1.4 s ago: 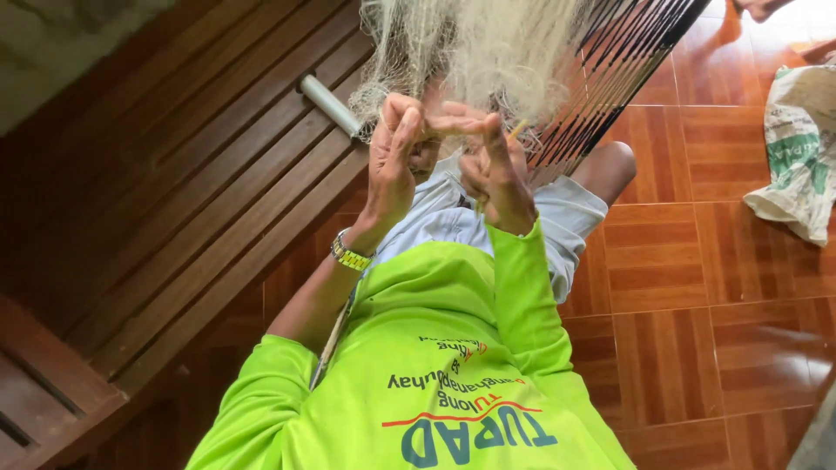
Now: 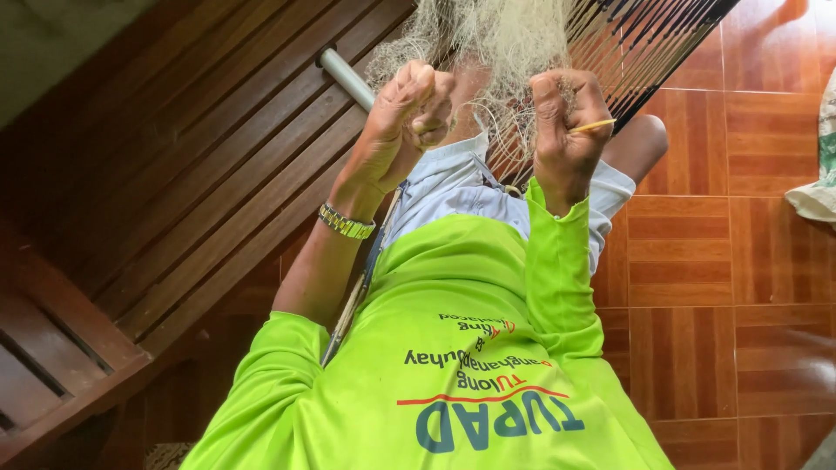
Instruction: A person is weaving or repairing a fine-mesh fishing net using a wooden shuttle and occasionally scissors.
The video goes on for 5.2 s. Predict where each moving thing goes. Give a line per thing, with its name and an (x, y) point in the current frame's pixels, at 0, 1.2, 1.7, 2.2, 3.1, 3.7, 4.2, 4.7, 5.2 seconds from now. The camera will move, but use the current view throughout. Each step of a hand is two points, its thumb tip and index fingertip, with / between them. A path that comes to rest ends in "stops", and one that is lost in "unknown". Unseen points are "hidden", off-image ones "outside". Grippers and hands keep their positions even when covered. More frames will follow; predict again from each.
wooden netting shuttle: (583, 128) (688, 183) (513, 287) (561, 248) (676, 177) (706, 197) (722, 241) (576, 145) (516, 111)
white fine-mesh fishing net: (483, 55) (462, 47) (466, 19) (459, 1) outside (444, 5) (444, 12) stops
left hand: (428, 79)/(423, 91) (414, 90)/(399, 95) (440, 100)/(403, 84) (424, 77)/(412, 91) (387, 74)/(412, 86) (420, 84)/(441, 93) (422, 81)/(444, 90) (425, 85)/(445, 96) (430, 90)/(450, 100)
right hand: (540, 81)/(538, 85) (659, 149)/(584, 172) (498, 297)/(499, 371) (586, 251)/(549, 248) (699, 175)/(712, 146) (733, 192)/(688, 203) (774, 235)/(735, 229) (576, 158)/(584, 145) (529, 116)/(507, 105)

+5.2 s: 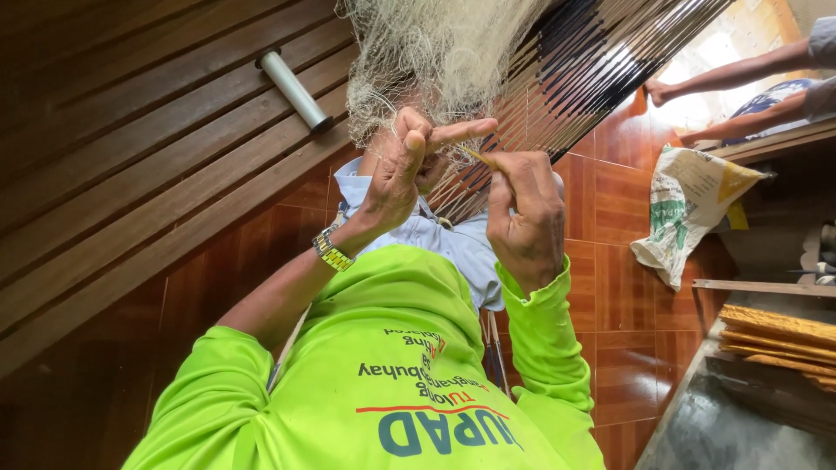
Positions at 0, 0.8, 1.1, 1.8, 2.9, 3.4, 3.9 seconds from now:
wooden netting shuttle: (489, 162) (457, 166) (484, 167) (753, 252) hidden hidden (522, 316)
white fine-mesh fishing net: (431, 63) (446, 65) (444, 65) (447, 51) (450, 47) (442, 39) (438, 32)
left hand: (414, 129)/(427, 140) (431, 134)/(438, 148) (426, 133)/(436, 148) (436, 154)/(407, 141) (433, 145)/(407, 132) (424, 139)/(402, 126) (437, 122)/(403, 121)
right hand: (500, 168)/(482, 155) (454, 166)/(472, 143) (489, 170)/(494, 158) (790, 213)/(769, 175) (761, 449)/(746, 446) (778, 430)/(764, 437) (490, 308)/(469, 303)

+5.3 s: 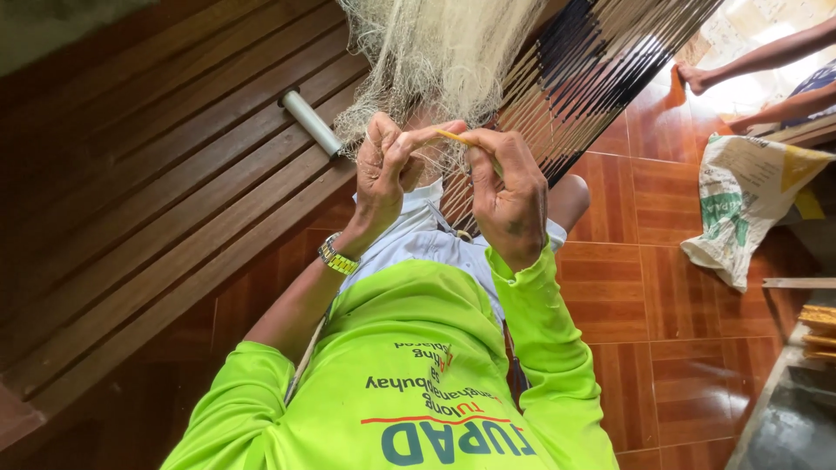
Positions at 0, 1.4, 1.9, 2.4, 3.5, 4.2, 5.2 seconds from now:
wooden netting shuttle: (468, 142) (427, 280) (482, 288) (516, 379) (544, 291) (549, 225) (452, 153)
white fine-mesh fishing net: (428, 63) (441, 63) (436, 71) (439, 80) (436, 86) (434, 60) (438, 44)
left hand: (405, 138)/(403, 145) (421, 146)/(392, 138) (418, 149)/(391, 141) (423, 146)/(398, 136) (386, 123)/(391, 143) (405, 142)/(422, 151) (409, 139)/(427, 151)
right hand: (474, 144)/(462, 132) (439, 275)/(420, 278) (491, 291)/(472, 270) (499, 401)/(488, 412) (549, 286)/(535, 271) (553, 234)/(549, 222) (466, 166)/(457, 154)

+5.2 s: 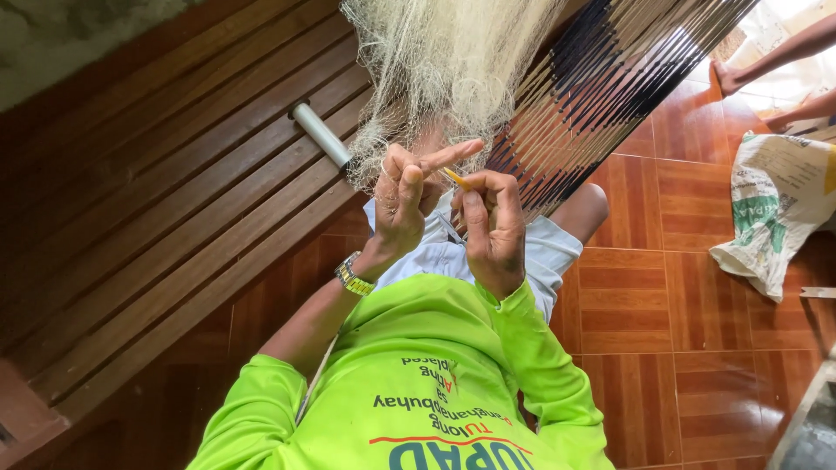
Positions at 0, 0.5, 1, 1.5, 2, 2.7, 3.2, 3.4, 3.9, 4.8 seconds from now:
wooden netting shuttle: (457, 180) (461, 186) (454, 185) (481, 192) (455, 177) (517, 214) (535, 232) (569, 230) (565, 233) (559, 239)
white fine-mesh fishing net: (441, 72) (442, 69) (438, 65) (440, 62) (443, 66) (442, 69) (433, 76) (437, 85) (436, 85) (442, 93)
left hand: (412, 170)/(431, 179) (405, 172)/(420, 181) (408, 174)/(424, 183) (403, 172)/(418, 181) (410, 173)/(422, 183) (415, 166)/(403, 179) (405, 159)/(387, 169) (405, 162)/(385, 169) (399, 160)/(382, 165) (410, 180)/(395, 180)
right hand: (471, 193)/(463, 181) (469, 196)/(463, 185) (464, 194)/(457, 182) (488, 198)/(485, 168) (470, 190)/(465, 181) (548, 214)/(512, 188) (540, 213)/(510, 204) (602, 219)/(587, 195) (524, 268)/(501, 265) (554, 235)/(526, 212)

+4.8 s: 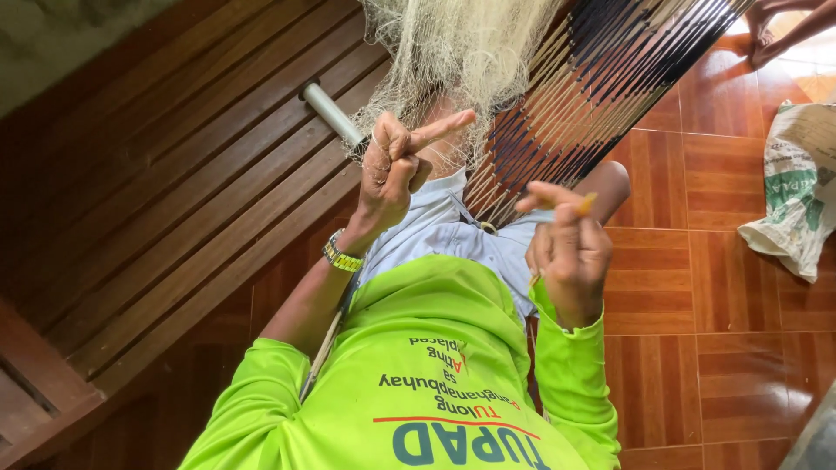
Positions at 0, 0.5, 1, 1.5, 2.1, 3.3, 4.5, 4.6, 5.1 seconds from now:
wooden netting shuttle: (575, 213) (555, 296) (551, 305) (562, 327) (552, 351) (734, 339) (517, 137) (514, 137) (502, 144)
white fine-mesh fishing net: (451, 63) (445, 61) (441, 58) (446, 58) (448, 53) (416, 48) (437, 45) stops
left hand: (420, 156)/(404, 157) (415, 155)/(404, 153) (410, 155)/(393, 154) (415, 154)/(399, 152) (425, 154)/(396, 151) (420, 139)/(462, 121) (446, 140)/(457, 169) stops
right hand: (570, 209)/(541, 187) (515, 291)/(498, 285) (513, 295)/(521, 319) (524, 318)/(537, 347) (506, 349)/(521, 361) (777, 347)/(727, 299) (539, 136)/(516, 129) (539, 136)/(514, 129) (527, 138)/(507, 134)

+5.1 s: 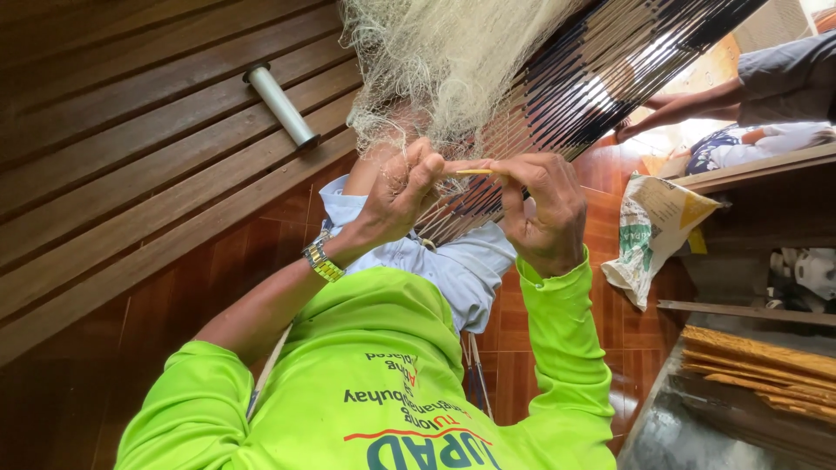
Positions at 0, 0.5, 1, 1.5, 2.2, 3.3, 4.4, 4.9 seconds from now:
wooden netting shuttle: (483, 172) (463, 192) (507, 260) (535, 284) (592, 287) (571, 346) (461, 353) (646, 354)
white fine-mesh fishing net: (441, 72) (441, 78) (428, 83) (430, 86) (436, 81) (433, 78) (438, 68) (432, 76)
left hand: (438, 158)/(439, 187) (445, 164)/(441, 192) (441, 166)/(420, 189) (447, 175)/(421, 187) (457, 176)/(432, 188) (443, 166)/(416, 180) (452, 167)/(412, 178) (431, 154)/(441, 180)
right hand: (505, 170)/(491, 164) (463, 194)/(470, 171) (520, 293)/(527, 272) (513, 278)/(515, 255) (641, 278)/(626, 278) (517, 326)/(506, 319) (444, 348)/(414, 305) (685, 368)/(646, 319)

